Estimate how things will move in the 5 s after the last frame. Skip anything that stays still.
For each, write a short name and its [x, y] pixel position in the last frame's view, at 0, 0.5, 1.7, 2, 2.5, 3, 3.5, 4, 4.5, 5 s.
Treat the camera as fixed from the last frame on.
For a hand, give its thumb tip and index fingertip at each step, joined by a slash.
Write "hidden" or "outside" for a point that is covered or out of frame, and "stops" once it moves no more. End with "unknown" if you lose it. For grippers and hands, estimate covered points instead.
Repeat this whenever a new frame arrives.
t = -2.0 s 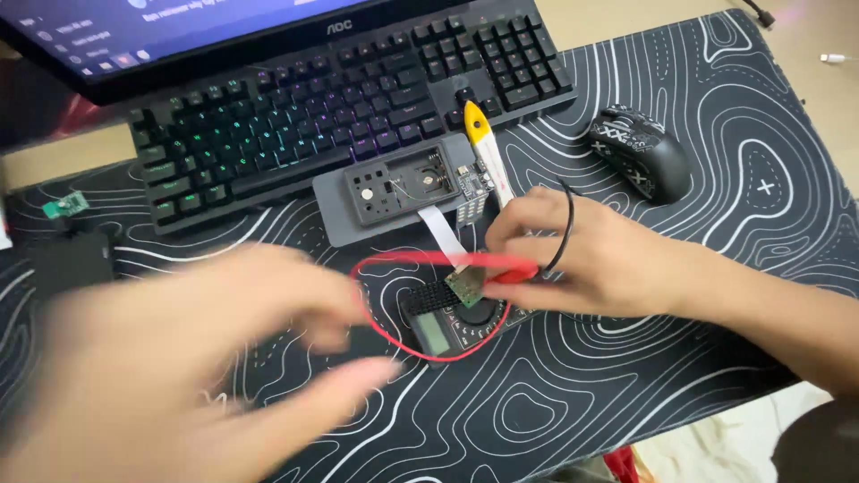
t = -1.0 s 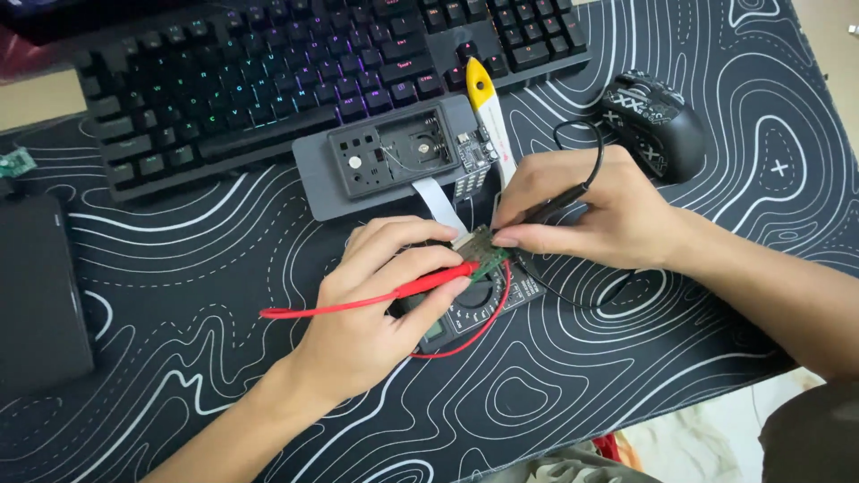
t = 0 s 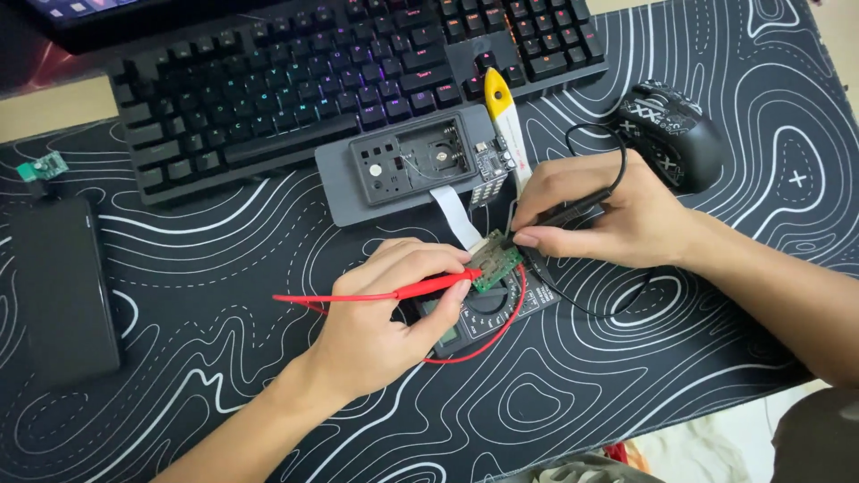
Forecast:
red multimeter probe: [438, 283] [441, 285] [438, 290] [440, 289] [441, 290] [440, 288] [446, 309] [440, 326] [442, 315] [442, 317]
right hand: [518, 244]/[515, 232] [517, 245]/[515, 241] [517, 249]/[515, 239] [517, 249]/[513, 240] [516, 249]/[514, 239] [517, 249]/[514, 239] [517, 247]/[517, 240] [517, 242]/[520, 240] [518, 239]/[520, 238] [521, 248]/[524, 248]

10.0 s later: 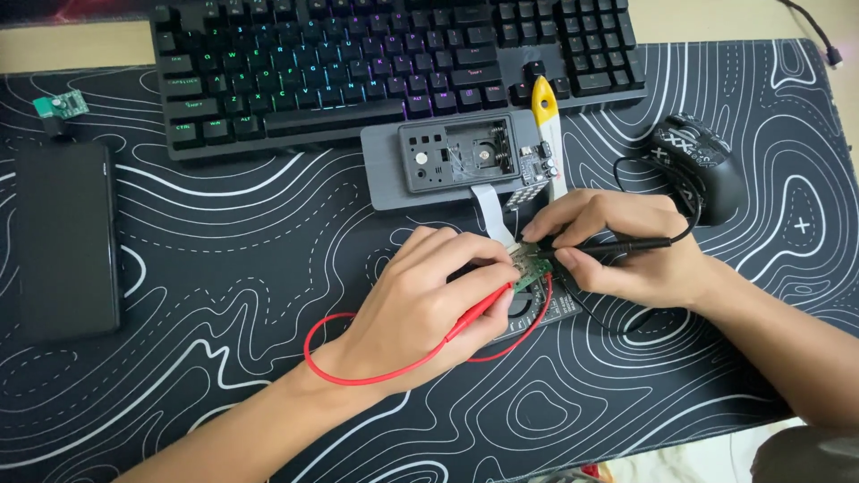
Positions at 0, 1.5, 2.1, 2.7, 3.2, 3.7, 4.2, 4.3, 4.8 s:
black multimeter probe: [621, 246] [621, 244] [617, 242] [620, 245] [713, 159] [673, 163] stops
black patterned computer mouse: [699, 168] [699, 168] [699, 168] [699, 168] [699, 163] [677, 167] stops
left hand: [502, 284]/[508, 286] [503, 284]/[509, 286] [505, 285]/[514, 283] [520, 293]/[524, 280] [513, 288]/[525, 280] stops
right hand: [557, 257]/[563, 255] [557, 257]/[564, 255] [554, 255]/[561, 254] [556, 250]/[558, 251] [671, 147]/[664, 130] [643, 163]/[647, 139] stops

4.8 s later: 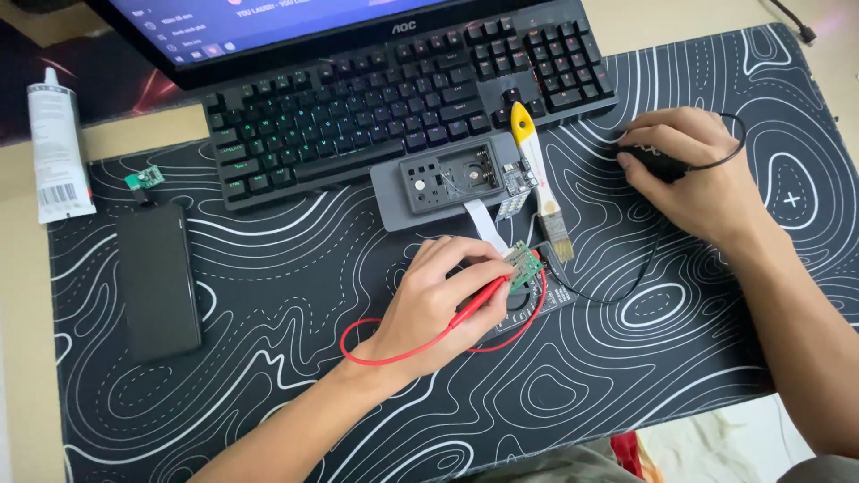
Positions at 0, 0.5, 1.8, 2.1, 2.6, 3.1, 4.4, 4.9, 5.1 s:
black multimeter probe: [648, 158] [647, 157] [643, 160] [641, 159] [643, 160] [641, 164] [574, 265] stops
right hand: [620, 160]/[620, 146] [620, 160]/[620, 146] [611, 165]/[614, 147] [613, 163]/[615, 146] [614, 165]/[614, 148] [613, 168]/[613, 153] [528, 270]/[517, 260] stops

